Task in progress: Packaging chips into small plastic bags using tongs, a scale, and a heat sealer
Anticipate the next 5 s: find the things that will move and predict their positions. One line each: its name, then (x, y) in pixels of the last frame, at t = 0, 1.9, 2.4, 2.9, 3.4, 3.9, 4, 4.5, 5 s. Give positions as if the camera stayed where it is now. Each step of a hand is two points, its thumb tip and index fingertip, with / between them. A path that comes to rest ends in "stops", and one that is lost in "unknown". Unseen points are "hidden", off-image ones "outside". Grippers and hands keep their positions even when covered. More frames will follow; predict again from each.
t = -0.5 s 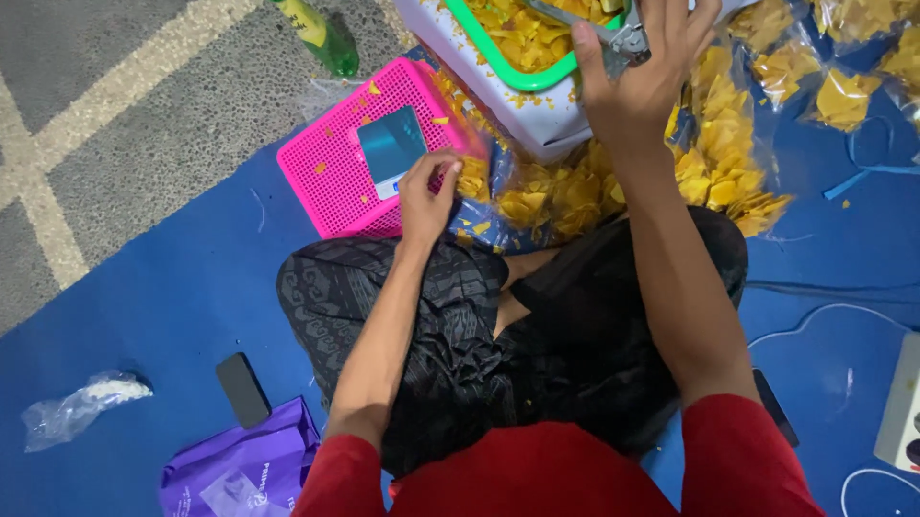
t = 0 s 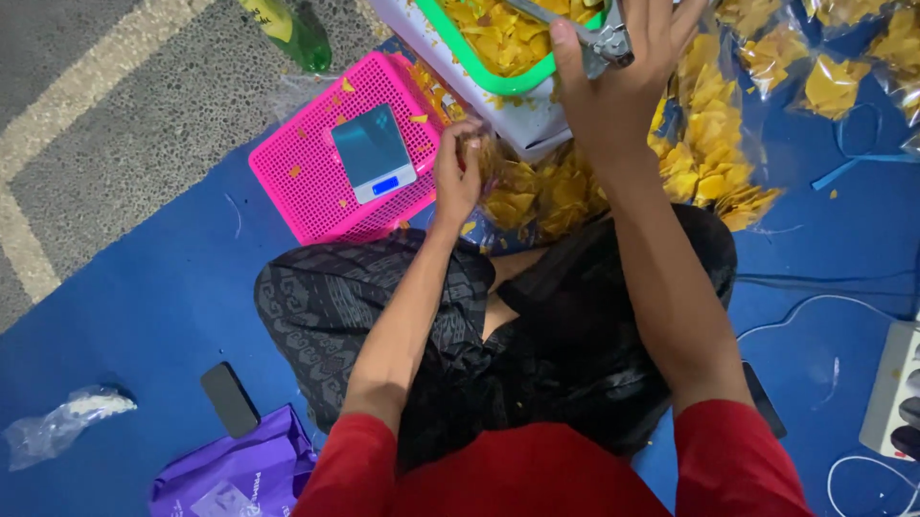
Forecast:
empty clear plastic bag: hidden hidden hidden hidden (449, 202) (448, 183) (448, 196) (425, 159) (433, 150)
right hand: (554, 19)/outside (614, 134)/(710, 58) (601, 86)/(704, 39) (614, 150)/(669, 75) (469, 196)/(464, 188) (479, 171)/(474, 162) (475, 170)/(477, 162) (454, 210)/(459, 201) (449, 210)/(447, 204)

